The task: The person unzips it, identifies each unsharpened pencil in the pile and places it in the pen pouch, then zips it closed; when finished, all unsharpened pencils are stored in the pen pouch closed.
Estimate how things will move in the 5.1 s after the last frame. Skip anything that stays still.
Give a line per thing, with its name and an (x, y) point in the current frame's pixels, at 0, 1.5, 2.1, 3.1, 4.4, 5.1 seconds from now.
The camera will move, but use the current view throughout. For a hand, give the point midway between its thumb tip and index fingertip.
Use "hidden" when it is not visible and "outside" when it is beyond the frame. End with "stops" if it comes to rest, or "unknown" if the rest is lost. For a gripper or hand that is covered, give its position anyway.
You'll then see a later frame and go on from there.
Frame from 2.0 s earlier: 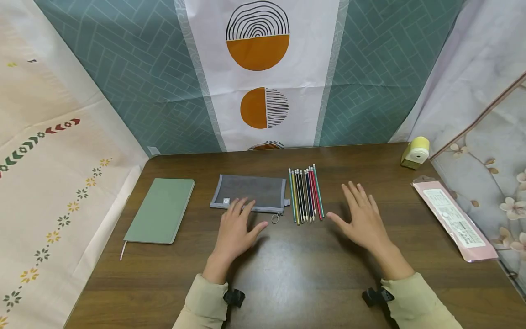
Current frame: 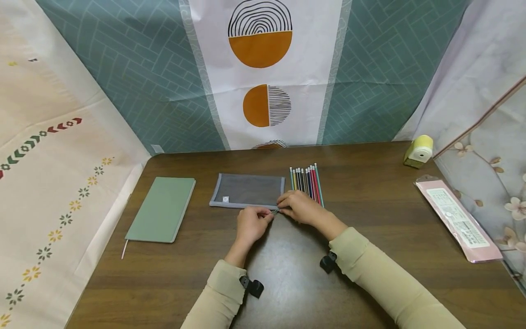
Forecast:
left hand: (270, 215) (239, 212) (220, 213) (205, 215) (214, 206) (229, 209)
right hand: (276, 209) (277, 209) (278, 209) (279, 209) (279, 208) (312, 187)

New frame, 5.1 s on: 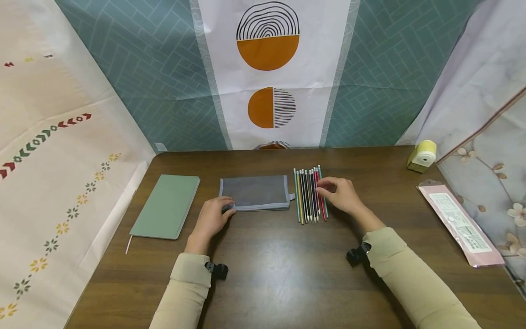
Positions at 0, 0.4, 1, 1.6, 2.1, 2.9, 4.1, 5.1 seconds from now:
gray mesh pen pouch: (254, 193) (253, 192) (255, 191) (252, 190) (256, 191) (259, 190) (266, 190) (270, 191)
teal pencil: (323, 191) (323, 191) (325, 191) (332, 192) (335, 189) (319, 190) (292, 195) (280, 193)
left hand: (232, 207) (233, 211) (244, 214) (247, 210) (250, 206) (255, 204) (263, 203) (269, 204)
right hand: (315, 188) (323, 190) (324, 190) (330, 192) (332, 188) (317, 188) (289, 194) (277, 189)

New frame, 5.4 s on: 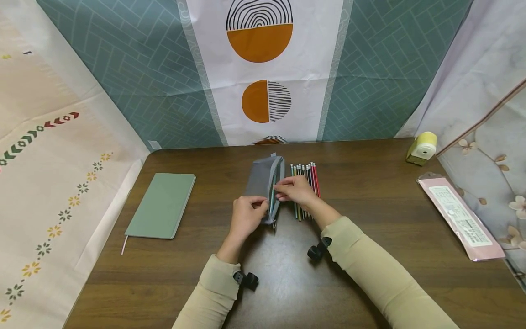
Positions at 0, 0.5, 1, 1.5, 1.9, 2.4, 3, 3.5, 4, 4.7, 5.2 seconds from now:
teal pencil: (273, 192) (246, 186) stops
red pencil: (317, 184) (317, 184) (317, 184) (317, 184) (323, 189) (327, 189) (330, 187) (321, 189) (309, 190) (291, 190) (280, 190)
right hand: (273, 187) (279, 182) (304, 177) (318, 182) (318, 187) (323, 189) (325, 186) (316, 187) (305, 188) (288, 187) (277, 186)

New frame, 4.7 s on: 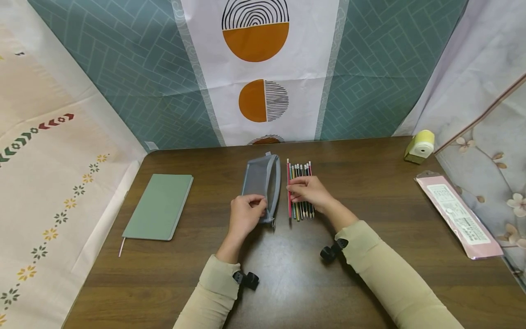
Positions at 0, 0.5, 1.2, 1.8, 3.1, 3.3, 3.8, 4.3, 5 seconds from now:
red pencil: (288, 190) (278, 191) (273, 195) (244, 184) stops
black striped pencil: (299, 192) (299, 192) (299, 192) (299, 192) (301, 191) (301, 192) (302, 191) (301, 187) (284, 189)
right hand: (286, 187) (275, 186) (271, 187) (292, 181) (297, 187) (297, 188) (299, 188) (298, 185) (281, 186)

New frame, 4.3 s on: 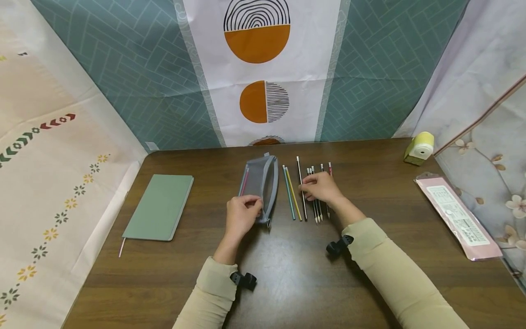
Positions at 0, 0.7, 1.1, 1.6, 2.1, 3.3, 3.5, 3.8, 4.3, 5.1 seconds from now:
black striped pencil: (302, 188) (285, 190) (276, 189) (272, 191) (266, 191) hidden hidden hidden hidden hidden
right hand: (298, 186) (282, 187) (274, 185) (268, 185) (266, 187) (289, 187) (289, 188) (290, 189) (291, 192) (282, 186)

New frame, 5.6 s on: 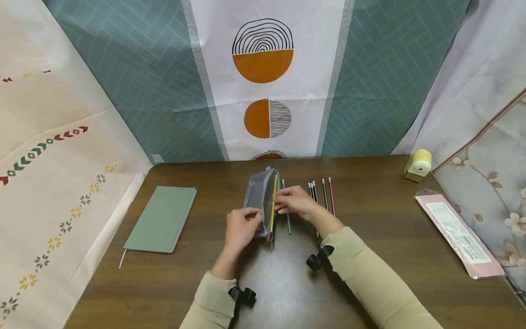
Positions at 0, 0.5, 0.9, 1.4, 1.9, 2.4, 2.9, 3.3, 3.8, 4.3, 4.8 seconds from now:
yellow pencil: (273, 205) (267, 211) (267, 211) (268, 214) (259, 203) (249, 196) stops
teal pencil: (288, 219) (288, 219) (288, 219) (288, 219) (288, 219) (288, 219) (286, 206) (286, 206) (287, 207) (280, 203) (270, 204)
right hand: (271, 197) (271, 194) (275, 203) (269, 221) (262, 213) (275, 196) (284, 197) (282, 202) (284, 202) (277, 199) (268, 197)

